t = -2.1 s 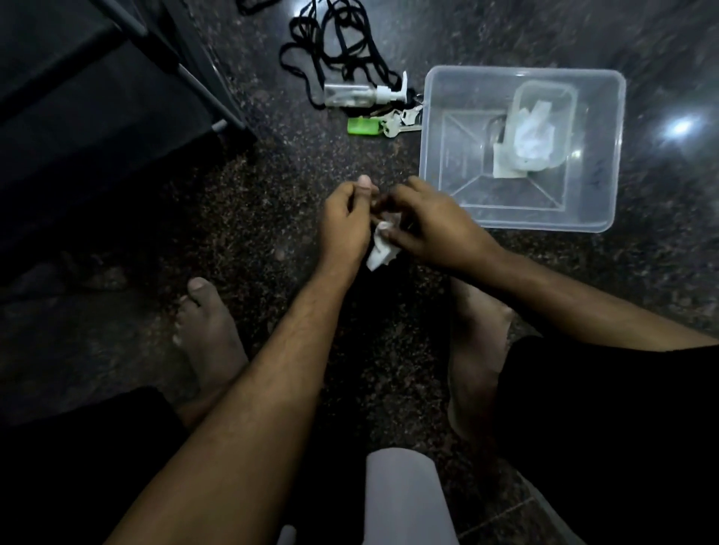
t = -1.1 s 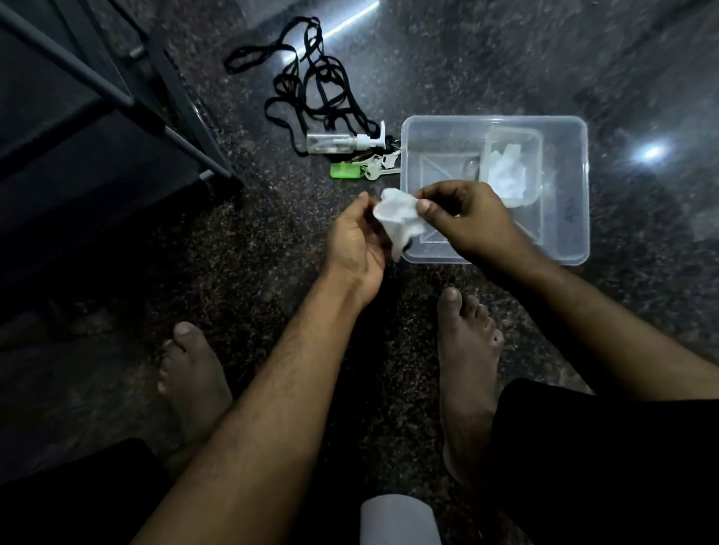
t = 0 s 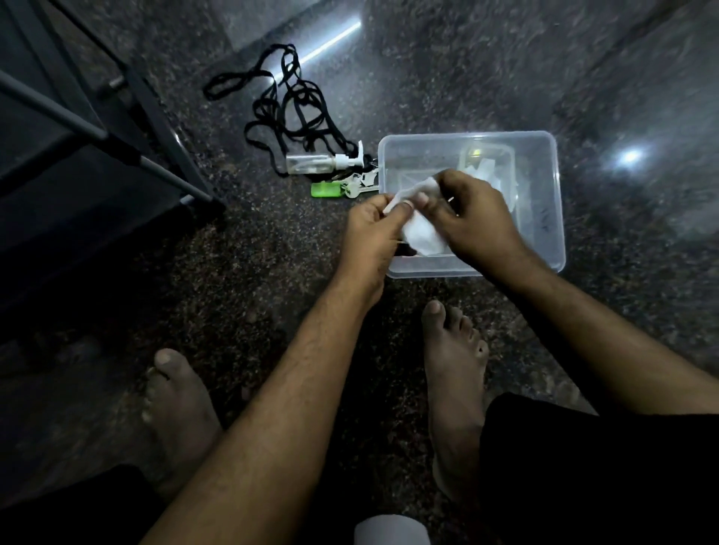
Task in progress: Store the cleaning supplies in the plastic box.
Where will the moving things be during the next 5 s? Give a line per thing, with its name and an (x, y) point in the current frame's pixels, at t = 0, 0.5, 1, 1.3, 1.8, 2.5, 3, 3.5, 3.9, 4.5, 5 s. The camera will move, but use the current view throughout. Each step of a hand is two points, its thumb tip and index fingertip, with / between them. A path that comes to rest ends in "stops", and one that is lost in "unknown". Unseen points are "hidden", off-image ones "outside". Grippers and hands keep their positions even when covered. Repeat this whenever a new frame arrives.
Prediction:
white wipe: (419, 222) (499, 184) (491, 182) (487, 189) (488, 186) (527, 188) stops
small clear tub of wipes: (492, 171) (492, 171) (492, 171) (492, 171) (482, 181) (494, 190) (504, 182) (536, 187) stops
keys with green tag: (343, 187) (343, 187) (343, 187) (343, 187) (343, 187) (343, 187) (343, 187) (343, 187) (345, 201) (291, 197) (307, 200)
left hand: (409, 208)/(416, 206) (486, 163)/(473, 147) (480, 196)/(469, 168) (478, 201)/(471, 176) (476, 198)/(480, 182) (481, 211)/(466, 175) (483, 185)/(474, 160) (339, 189)/(336, 163) (341, 210)/(331, 184) (278, 203)/(280, 204) (303, 187)/(310, 189)
right hand: (419, 193)/(422, 196) (528, 166)/(513, 160) (517, 154)/(509, 147) (500, 189)/(510, 175) (496, 183)/(498, 176) (534, 195)/(551, 170) (517, 170)/(527, 151) (377, 178)/(371, 164) (358, 180)/(360, 172) (348, 197)/(347, 190) (311, 197)/(308, 190)

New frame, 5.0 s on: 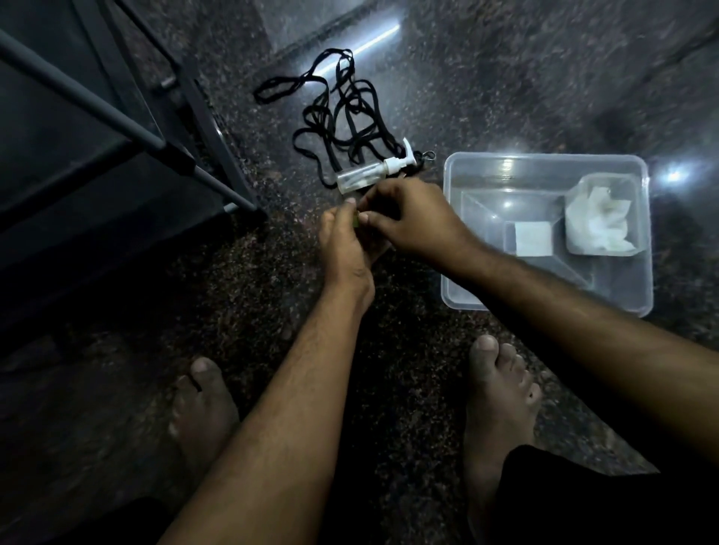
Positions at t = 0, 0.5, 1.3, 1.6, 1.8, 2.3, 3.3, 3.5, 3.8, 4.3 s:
keys with green tag: (357, 218) (347, 215) (352, 218) (354, 213) (371, 214) (485, 211) (520, 240) (549, 256) (538, 270) (499, 296)
left hand: (354, 203)/(361, 205) (357, 208)/(357, 206) (364, 218)/(370, 211) (367, 210)/(373, 199) (388, 208)/(394, 196) (499, 198)/(509, 212) (520, 257)/(506, 211) (495, 236)/(503, 216) (501, 243)/(508, 222) (455, 248)/(455, 229)
right hand: (363, 216)/(359, 207) (401, 189)/(389, 172) (421, 175)/(420, 157) (423, 177)/(420, 166) (444, 167)/(435, 170) (497, 216)/(482, 222) (506, 244)/(501, 241) (522, 254)/(525, 250) (516, 286)/(517, 268) (503, 279)/(492, 264)

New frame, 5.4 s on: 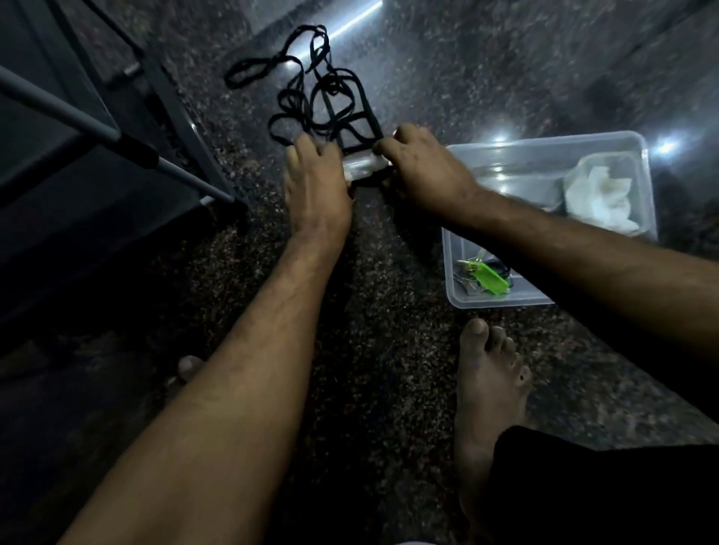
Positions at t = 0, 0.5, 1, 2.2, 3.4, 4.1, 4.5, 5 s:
clear pump bottle: (364, 165) (473, 167) (600, 222) outside (679, 269) (671, 275) (651, 274) (652, 266)
left hand: (337, 177)/(332, 153) (458, 193)/(437, 174) (586, 243)/(560, 229) (571, 257)/(566, 215) (597, 301)/(596, 233) (596, 296)/(599, 220) stops
right hand: (390, 182)/(382, 153) (501, 130)/(517, 122) (593, 212)/(630, 180) (603, 227)/(652, 180) (639, 259)/(674, 226) (613, 278)/(670, 221) (646, 274)/(664, 223) (618, 274)/(690, 200)

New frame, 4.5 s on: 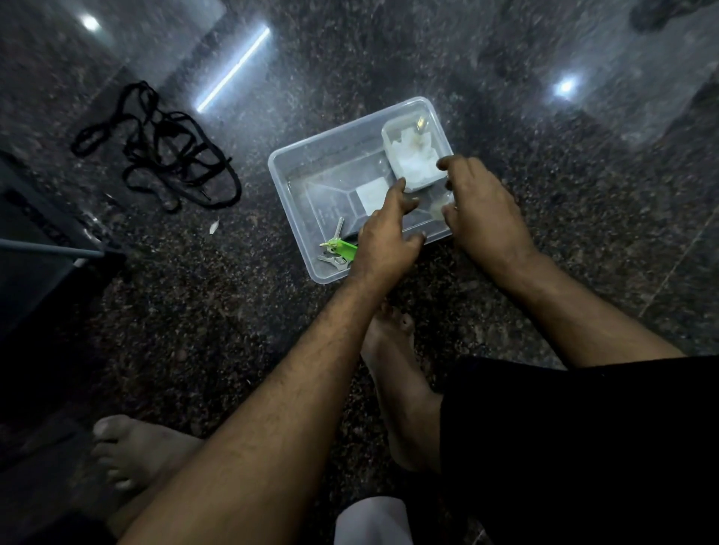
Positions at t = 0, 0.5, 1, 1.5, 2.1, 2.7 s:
black shoelace: (191, 157) (191, 157) (191, 157) (191, 157) (194, 161) (132, 197)
left hand: (423, 235)/(400, 178) (421, 233)/(399, 175) (386, 217)/(362, 166) (261, 228)/(235, 198) (225, 235)/(202, 203) outside
right hand: (452, 207)/(444, 164) (432, 215)/(451, 140) (394, 193)/(409, 135) (284, 219)/(283, 168) (236, 228)/(229, 208) outside

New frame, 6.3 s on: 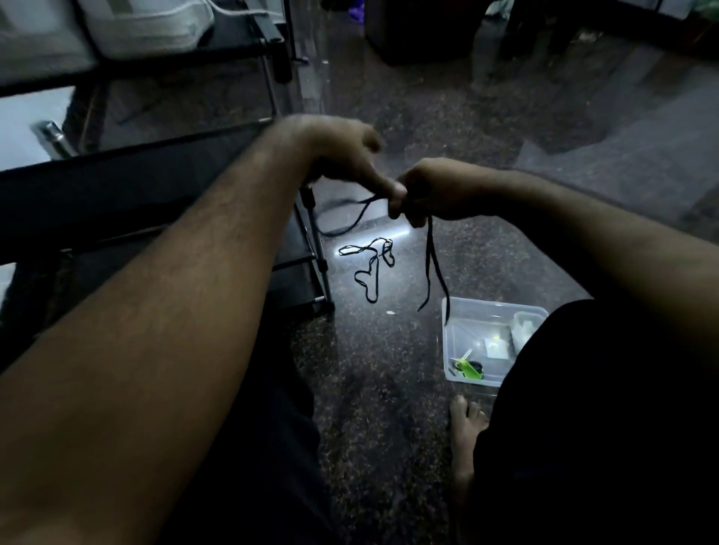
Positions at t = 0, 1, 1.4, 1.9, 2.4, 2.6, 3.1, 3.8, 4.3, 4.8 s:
black shoelace: hidden (393, 152) (396, 159) (382, 159) (373, 220) (370, 221) (377, 179) (374, 139) (404, 116) (441, 164)

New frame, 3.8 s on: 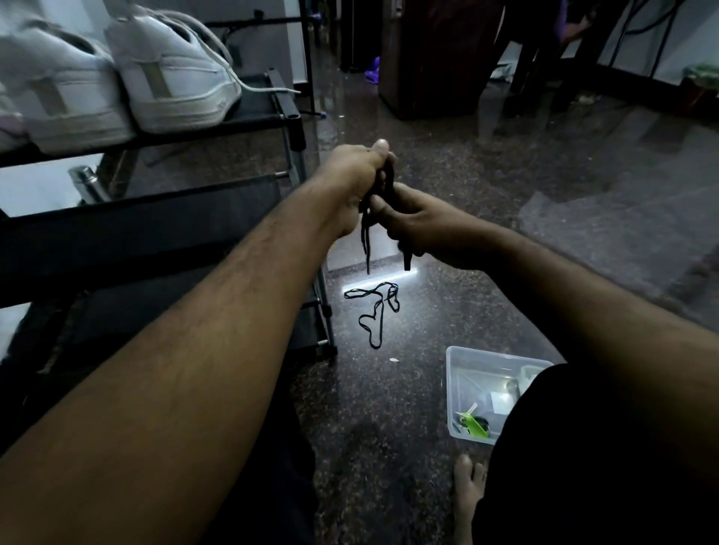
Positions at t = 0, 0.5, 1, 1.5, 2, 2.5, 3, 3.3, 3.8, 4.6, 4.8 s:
black shoelace: (381, 197) (409, 177) (445, 219) (480, 367) (469, 380) (460, 381) (466, 378) stops
black shoelace: (376, 307) (376, 307) (376, 307) (376, 307) (376, 307) (376, 307) (376, 307) (378, 304) (395, 306) (391, 273) (402, 252)
left hand: (383, 144)/(394, 163) (399, 117)/(397, 140) (446, 197)/(446, 198) (471, 360)/(480, 367) (466, 384)/(473, 371) (432, 367)/(442, 356) (367, 354)/(368, 346) (381, 359)/(376, 336) (419, 289)/(405, 295) (413, 103)/(410, 127) (360, 94)/(359, 117)
right hand: (372, 204)/(361, 204) (390, 187)/(386, 201) (463, 247)/(451, 255) (496, 376)/(486, 373) (464, 383)/(474, 381) (467, 371)/(466, 359) (384, 351)/(380, 339) (389, 350)/(391, 344) (397, 270)/(402, 276) (370, 212)/(358, 228) (376, 216)/(376, 243)

